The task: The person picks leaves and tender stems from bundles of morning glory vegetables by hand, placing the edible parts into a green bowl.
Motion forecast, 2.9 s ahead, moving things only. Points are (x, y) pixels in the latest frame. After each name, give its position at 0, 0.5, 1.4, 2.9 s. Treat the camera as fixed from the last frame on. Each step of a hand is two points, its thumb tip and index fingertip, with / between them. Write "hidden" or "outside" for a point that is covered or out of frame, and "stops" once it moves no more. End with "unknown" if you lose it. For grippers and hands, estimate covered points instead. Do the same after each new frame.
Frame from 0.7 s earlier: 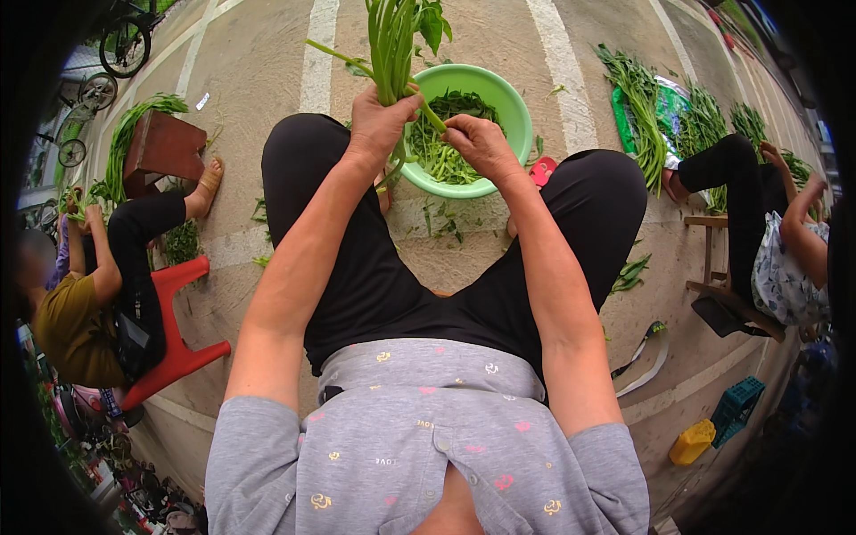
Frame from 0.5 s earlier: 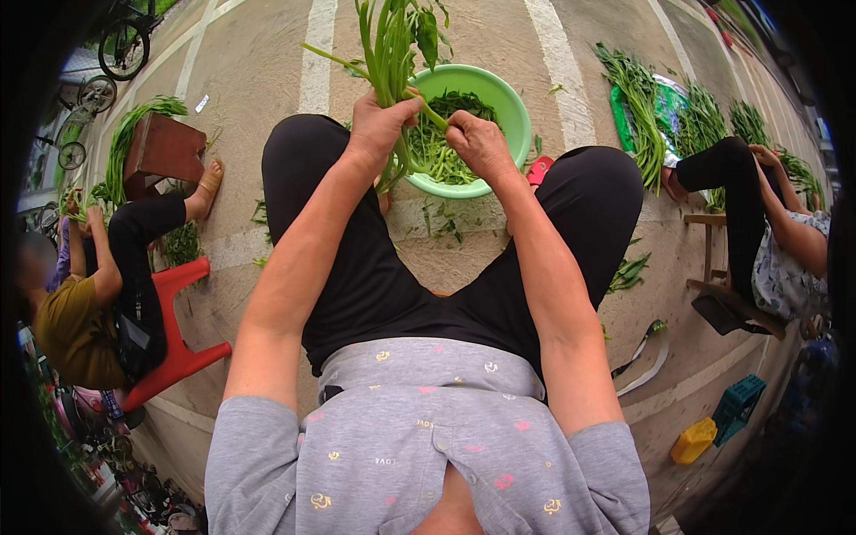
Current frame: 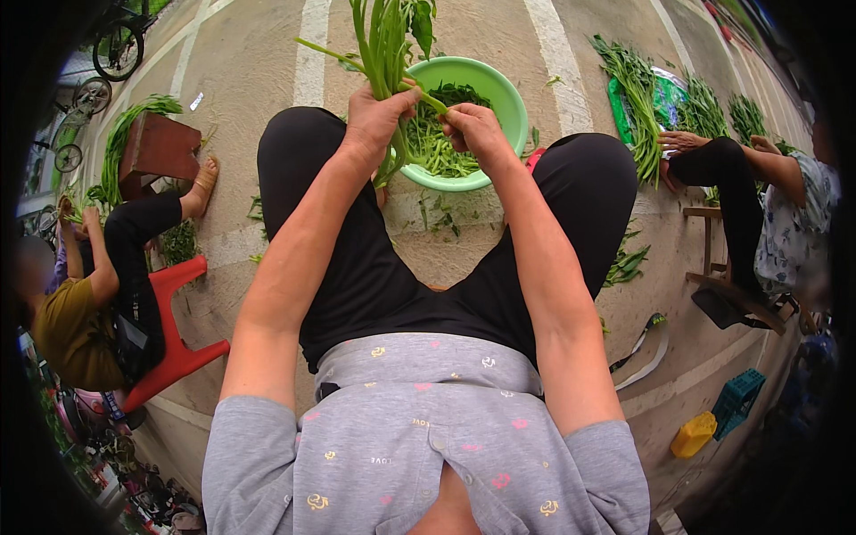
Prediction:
bunch of morning glory stalks: (385, 60) (383, 61) (374, 64) (404, 66)
single morning glory stem: (379, 72) (378, 72) (361, 71) (381, 66)
right hand: (447, 114)/(439, 121) (450, 120)/(446, 121) (438, 112)/(435, 101) (429, 112)/(431, 107)

